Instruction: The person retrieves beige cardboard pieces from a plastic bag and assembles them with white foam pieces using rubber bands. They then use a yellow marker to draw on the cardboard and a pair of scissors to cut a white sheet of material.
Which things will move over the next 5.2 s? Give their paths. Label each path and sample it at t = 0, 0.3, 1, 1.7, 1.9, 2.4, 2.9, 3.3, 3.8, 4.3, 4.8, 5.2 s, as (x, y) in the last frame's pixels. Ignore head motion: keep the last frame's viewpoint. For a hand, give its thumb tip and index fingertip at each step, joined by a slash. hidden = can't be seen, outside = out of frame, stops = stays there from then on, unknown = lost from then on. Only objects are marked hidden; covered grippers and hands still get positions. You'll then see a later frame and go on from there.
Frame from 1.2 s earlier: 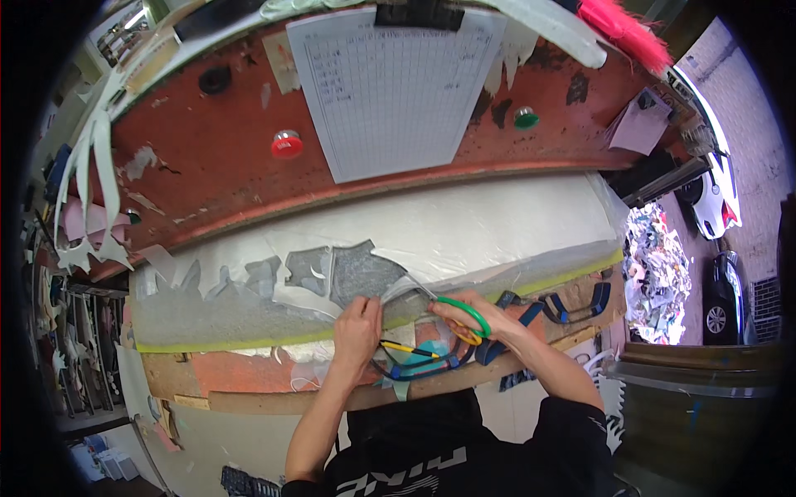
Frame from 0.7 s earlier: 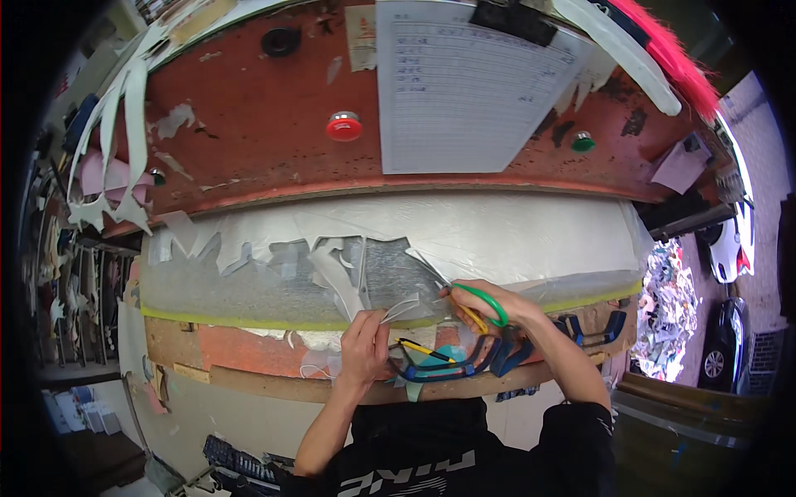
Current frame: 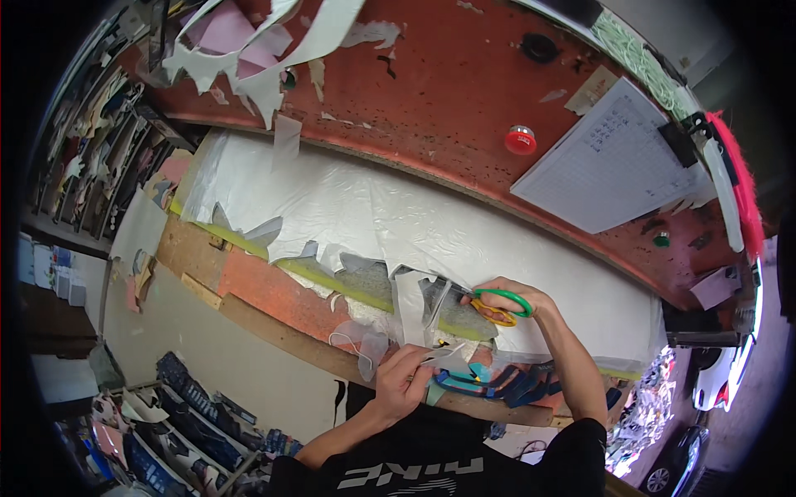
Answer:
scissors with green and yellow handles: (483, 299) (468, 300) (388, 357) stops
large white sheet with plastic film: (404, 242) (404, 242) (387, 226) (334, 241) (277, 266) (292, 275) (323, 276) (325, 272) (302, 277) (455, 260) (467, 263) (485, 269)
white scrap strip: (414, 317) (455, 380) hidden hidden hidden hidden hidden hidden hidden hidden hidden hidden
left hand: (429, 366)/(436, 357) (446, 398)/(451, 387) (214, 196)/(199, 189) (145, 209)/(159, 203) (131, 294)/(142, 285) (228, 375)/(241, 367) (194, 331)/(194, 331) (201, 234)/(208, 231) (188, 280)/(195, 276) (379, 205)/(380, 209) (392, 246)/(382, 219) (420, 270)/(404, 220)
right hand: (480, 300)/(468, 306) (463, 316)/(459, 313) (469, 323)/(479, 310) (475, 352)/(480, 345) (454, 333)/(461, 324) (499, 265)/(514, 257) (354, 385)/(378, 382) (347, 377)/(358, 370) (343, 340)/(344, 332) (589, 347)/(596, 335) (542, 324)/(560, 314) (556, 318)/(569, 311)

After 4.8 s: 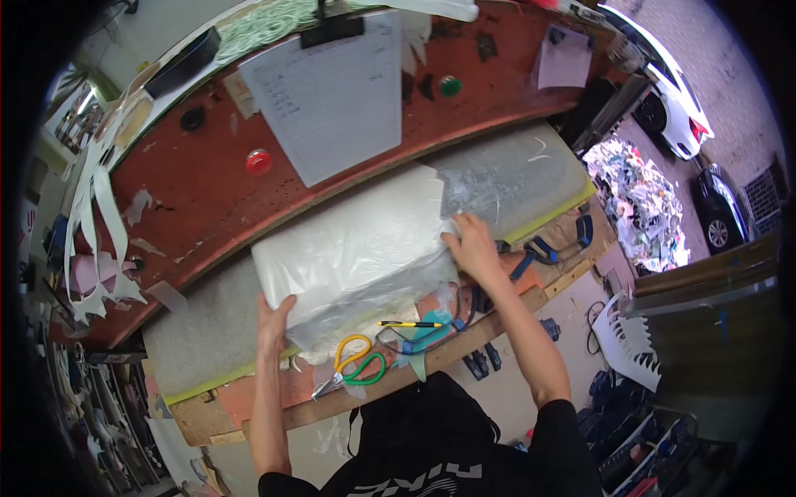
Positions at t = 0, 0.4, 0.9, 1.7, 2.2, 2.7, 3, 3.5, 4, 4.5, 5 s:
large white sheet with plastic film: (357, 255) (370, 246) (375, 242) (357, 258) (332, 292) (348, 295) (346, 289) (354, 280) (341, 265) (354, 290) (355, 287)
white stapler: hidden hidden hidden (586, 13) (586, 13) (586, 13) (586, 13) (586, 13) (586, 13) (584, 20) (526, 161)
left hand: (293, 298)/(276, 286) (321, 295)/(282, 274) (321, 271)/(306, 250) (400, 319)/(413, 287) (338, 340)/(347, 314) (414, 364)/(417, 330) (418, 351)/(421, 335) (465, 362)/(472, 360) (405, 212)/(412, 205) (429, 219)/(427, 217) (436, 214)/(439, 217)
right hand: (445, 240)/(453, 219) (461, 223)/(468, 207) (460, 217)/(461, 212) (423, 273)/(420, 272) (398, 311)/(394, 309) (438, 319)/(432, 310) (455, 243)/(453, 229) (420, 212)/(417, 213) (450, 183)/(449, 182) (597, 29)/(578, 7) (530, 166)/(528, 140)

